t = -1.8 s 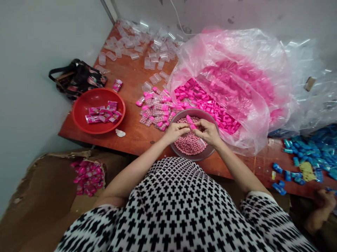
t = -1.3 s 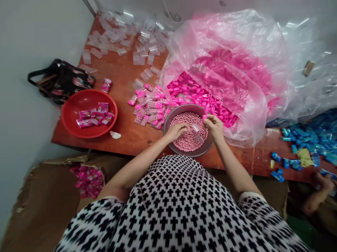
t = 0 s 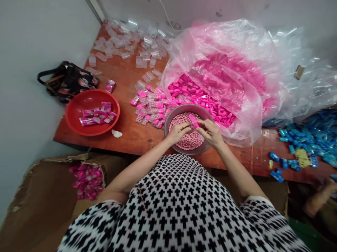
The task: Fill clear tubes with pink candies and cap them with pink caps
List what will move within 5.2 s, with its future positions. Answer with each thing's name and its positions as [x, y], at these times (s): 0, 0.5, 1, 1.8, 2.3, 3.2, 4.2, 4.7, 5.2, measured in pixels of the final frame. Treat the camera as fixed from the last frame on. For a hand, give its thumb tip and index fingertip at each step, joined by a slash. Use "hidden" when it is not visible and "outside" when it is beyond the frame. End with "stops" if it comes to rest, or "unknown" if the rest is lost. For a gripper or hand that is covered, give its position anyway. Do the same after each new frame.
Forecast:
large clear plastic bag of pink caps: [222, 80] [222, 80] [222, 80] [222, 80] [222, 80] [215, 85] [219, 76] [209, 89] [207, 89]
clear candy tube: [188, 125] [188, 123] [189, 124] [183, 132] [183, 124] [157, 114] [143, 131] stops
pink cap: [194, 122] [195, 119] [195, 121] [190, 133] [187, 120] hidden [141, 136] stops
left hand: [191, 128]/[194, 125] [191, 126]/[193, 122] [193, 126]/[195, 123] [189, 131]/[189, 134] [190, 120]/[189, 116] [165, 101]/[163, 99] [188, 95]/[187, 93] [180, 105]/[178, 104] [183, 102]/[181, 103]
right hand: [197, 129]/[195, 124] [196, 127]/[194, 122] [196, 126]/[195, 126] [193, 132]/[185, 122] [185, 127]/[191, 110] [223, 46]/[244, 21] [204, 103]/[202, 103] [221, 98]/[225, 83] [240, 86]/[245, 80]

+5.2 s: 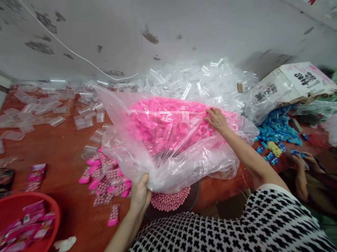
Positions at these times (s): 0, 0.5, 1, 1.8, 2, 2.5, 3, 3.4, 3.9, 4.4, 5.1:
large clear plastic bag of pink caps: [174, 139] [177, 135] [180, 136] [173, 135] [171, 136] [172, 136] [181, 138] [181, 138] [181, 138] [181, 138] [188, 131]
bunch of empty clear tubes: hidden hidden hidden hidden hidden hidden [231, 128] [182, 194] [168, 187] [170, 191] [170, 191]
left hand: [151, 174]/[148, 173] [154, 170]/[149, 165] [157, 167]/[156, 165] [201, 132]/[203, 116] [198, 124]/[201, 116] [211, 137]/[212, 130] [232, 134]/[230, 124] [197, 209]/[191, 186] [168, 205]/[159, 186] [179, 195]/[172, 183] [171, 144]/[175, 141]
right hand: [205, 118]/[207, 110] [207, 129]/[209, 119] [227, 121]/[225, 114] [224, 130]/[233, 115] [218, 138]/[225, 119] [214, 142]/[219, 127] [231, 134]/[240, 118] [197, 231]/[199, 190] [201, 207]/[195, 187] [233, 134]/[233, 126] [220, 202]/[207, 190]

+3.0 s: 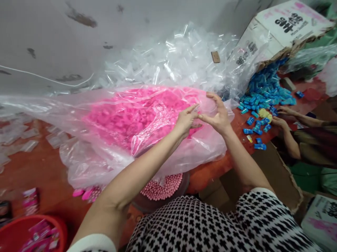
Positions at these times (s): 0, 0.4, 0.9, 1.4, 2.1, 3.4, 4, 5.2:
large clear plastic bag of pink caps: [147, 132] [147, 132] [147, 132] [147, 132] [153, 126] [147, 118] [145, 128] [145, 128]
gray bowl of pink candies: [161, 183] [161, 183] [161, 183] [161, 183] [161, 183] [161, 183] [158, 185] [157, 197]
bunch of empty clear tubes: [207, 107] [164, 192] [156, 185] [159, 186] [160, 191] stops
small bunch of empty clear tubes: hidden hidden hidden hidden [191, 168] [171, 170] stops
left hand: [201, 115]/[199, 104] [156, 208]/[154, 184] [149, 202]/[141, 185] [154, 191]/[151, 180] [134, 143]/[139, 139] [98, 177]/[102, 174] [126, 182]/[129, 175] [151, 185]/[153, 175]
right hand: [198, 116]/[205, 94] [155, 231]/[149, 191] [173, 199]/[166, 181] [214, 113]/[214, 104] [188, 191]/[172, 183] [177, 149]/[176, 143] [184, 164]/[182, 153] [165, 170]/[167, 165]

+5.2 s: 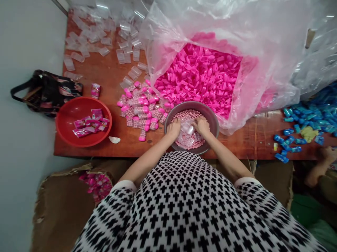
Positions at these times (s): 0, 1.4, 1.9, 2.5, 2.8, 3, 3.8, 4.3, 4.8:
clear candy tube: [193, 125] [187, 122] [198, 121] [191, 133] [204, 120] [199, 120] [180, 122] [182, 124] [183, 126]
left hand: [178, 126]/[181, 121] [189, 124]/[188, 120] [194, 132]/[192, 133] [195, 126]/[193, 131] [203, 140]/[199, 150] [196, 128]/[192, 130] [188, 133]/[189, 129] [181, 122]/[182, 119] [186, 129]/[187, 125]
right hand: [193, 123]/[195, 121] [189, 117]/[188, 118] [200, 112]/[199, 117] [196, 119]/[185, 126] [214, 107]/[203, 113] [205, 108]/[203, 111] [178, 123]/[179, 124] [184, 125]/[183, 120] [187, 129]/[183, 128]

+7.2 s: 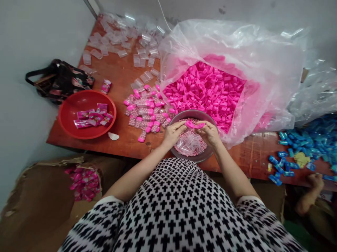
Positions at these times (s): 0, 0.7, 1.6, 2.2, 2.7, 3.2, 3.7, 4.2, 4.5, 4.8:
clear candy tube: [183, 127] [170, 114] hidden hidden hidden hidden hidden hidden hidden hidden
pink cap: [190, 125] [177, 110] hidden hidden hidden hidden hidden hidden hidden hidden
clear candy tube: hidden hidden [195, 127] [181, 133] [185, 133] [172, 137] [183, 131] [187, 132] [185, 132] [184, 134]
pink cap: [201, 125] [186, 126] [186, 126] [186, 126] [186, 126] [185, 126] [188, 130] [198, 135] [191, 131] [190, 133]
left hand: [187, 127]/[188, 123] [172, 112]/[174, 107] [192, 147]/[191, 141] [178, 136]/[179, 130] [184, 136]/[186, 133] [176, 140]/[177, 136] [183, 134]/[185, 130] [191, 134]/[191, 130] [188, 134]/[190, 131] [187, 135]/[190, 133]
right hand: [201, 127]/[196, 124] [181, 115]/[175, 119] [194, 127]/[193, 127] [183, 136]/[181, 134] [188, 138]/[185, 136] [190, 127]/[189, 125] [187, 130]/[184, 127] [198, 135]/[198, 131] [190, 135]/[192, 130] [187, 139]/[193, 137]

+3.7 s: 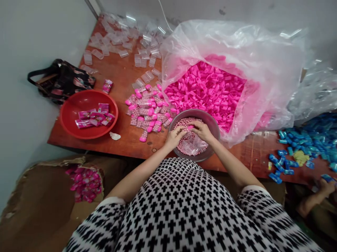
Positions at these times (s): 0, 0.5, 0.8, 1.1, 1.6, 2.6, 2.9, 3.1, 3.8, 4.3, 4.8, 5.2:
clear candy tube: [184, 130] [189, 131] [187, 130] [186, 132] [180, 129] [166, 120] [163, 122] [167, 123] [167, 123] hidden hidden hidden
pink cap: [190, 128] [200, 133] [194, 129] [192, 132] [188, 127] [173, 117] [169, 119] [171, 120] [171, 120] hidden hidden hidden
clear candy tube: hidden hidden hidden hidden hidden [196, 127] [195, 126] [195, 126] [187, 117] [171, 126] [165, 117] [168, 119]
pink cap: hidden hidden hidden hidden hidden hidden hidden hidden [163, 107] [177, 124] [172, 113] [173, 112]
left hand: [186, 132]/[187, 129] [194, 132]/[193, 129] [190, 132]/[193, 129] [190, 134]/[192, 131] [186, 130]/[187, 125] [171, 121]/[172, 116] [165, 123]/[165, 117] [161, 123]/[161, 118] [161, 111]/[163, 108] [174, 127]/[179, 124] [168, 116]/[171, 113] [169, 129]/[171, 122]
right hand: [189, 129]/[186, 126] [201, 133]/[201, 129] [193, 133]/[194, 128] [190, 137]/[196, 135] [198, 138]/[194, 127] [193, 125]/[195, 124] [198, 123]/[199, 122] [195, 124]/[195, 122] [183, 114]/[182, 113] [175, 123]/[168, 120] [188, 113]/[183, 110] [188, 134]/[185, 134]

